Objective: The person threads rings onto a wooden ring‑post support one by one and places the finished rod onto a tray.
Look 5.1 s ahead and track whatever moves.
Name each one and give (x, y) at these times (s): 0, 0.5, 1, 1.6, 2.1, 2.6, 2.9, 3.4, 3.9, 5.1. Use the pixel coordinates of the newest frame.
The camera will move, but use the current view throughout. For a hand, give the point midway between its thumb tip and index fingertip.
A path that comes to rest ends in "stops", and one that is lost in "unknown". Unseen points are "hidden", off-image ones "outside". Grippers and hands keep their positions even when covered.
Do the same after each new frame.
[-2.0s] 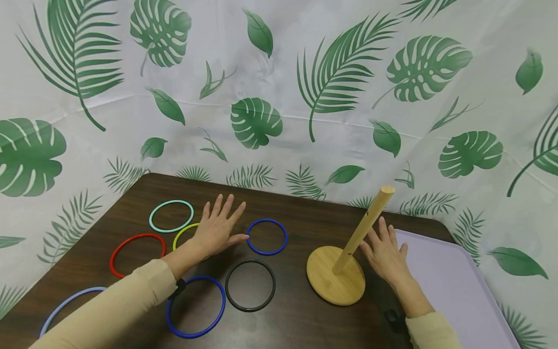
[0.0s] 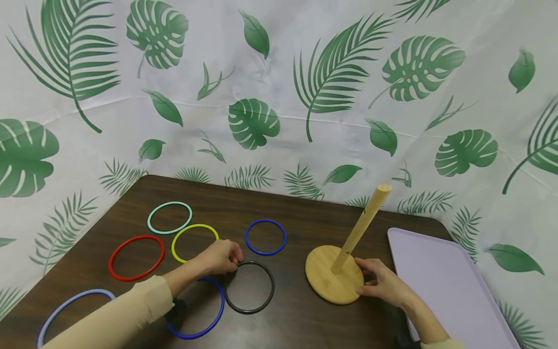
black ring: (249, 287) (250, 288) (269, 265) (323, 214) (373, 205) (360, 223) (338, 248) (331, 261) (333, 265) (335, 266)
left hand: (239, 265) (240, 267) (256, 248) (300, 202) (343, 192) (337, 212) (321, 237) (314, 247) stops

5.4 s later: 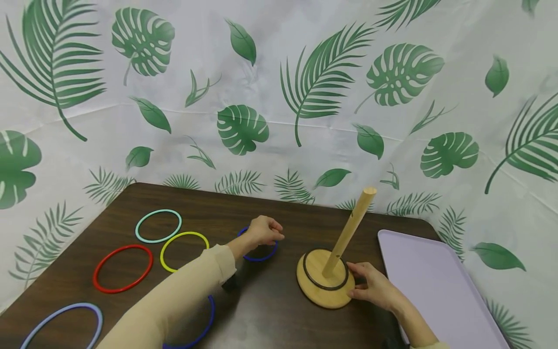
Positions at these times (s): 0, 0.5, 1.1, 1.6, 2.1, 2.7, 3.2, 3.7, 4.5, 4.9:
dark blue ring: (257, 243) (257, 243) (257, 243) (256, 244) (256, 243) (288, 213) (323, 197) (358, 204) (319, 255) (324, 262)
left hand: (285, 235) (255, 225) (246, 232) (243, 233) (243, 232) (272, 208) (303, 191) (333, 193) (305, 243) (310, 249)

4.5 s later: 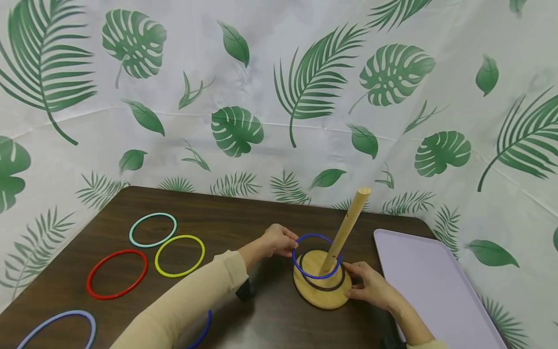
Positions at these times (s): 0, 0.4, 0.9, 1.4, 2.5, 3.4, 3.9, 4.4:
dark blue ring: (316, 256) (320, 263) (323, 267) stops
left hand: (301, 244) (306, 250) (309, 253) (308, 254) (293, 253) (219, 281) (199, 290) (196, 292)

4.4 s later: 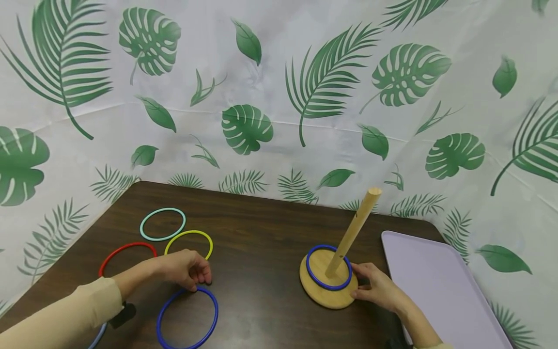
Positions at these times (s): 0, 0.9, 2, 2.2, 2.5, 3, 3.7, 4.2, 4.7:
dark blue ring: (187, 317) (218, 304) (322, 217) (339, 209) (358, 202) (356, 222) (329, 262) stops
left hand: (205, 287) (217, 277) (301, 202) (316, 194) (333, 190) (333, 210) (313, 249) (315, 252) (316, 253)

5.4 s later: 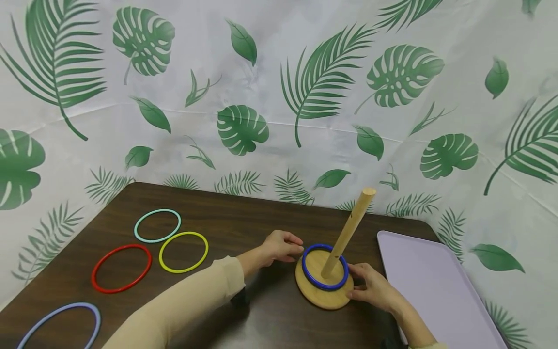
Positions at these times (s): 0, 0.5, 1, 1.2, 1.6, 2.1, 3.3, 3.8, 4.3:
yellow ring: (184, 252) (184, 252) (184, 252) (184, 252) (184, 252) (184, 252) (205, 253) (231, 237) (266, 214)
left hand: (305, 247) (271, 234) (229, 227) (216, 226) (208, 226) (204, 231) (205, 236) (224, 224) (254, 206)

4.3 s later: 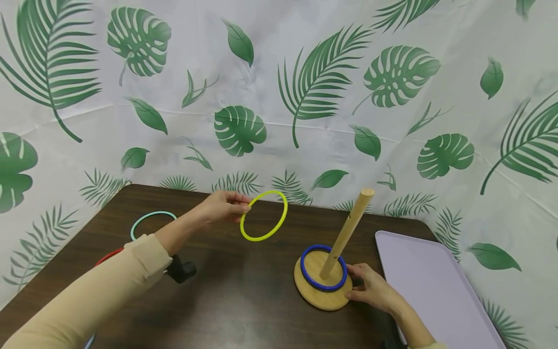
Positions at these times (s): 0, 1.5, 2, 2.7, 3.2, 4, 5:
yellow ring: (264, 215) (359, 210) (348, 231) (324, 257) (324, 262) stops
left hand: (252, 207) (337, 197) (328, 217) (309, 242) (311, 246) (312, 249) (307, 245)

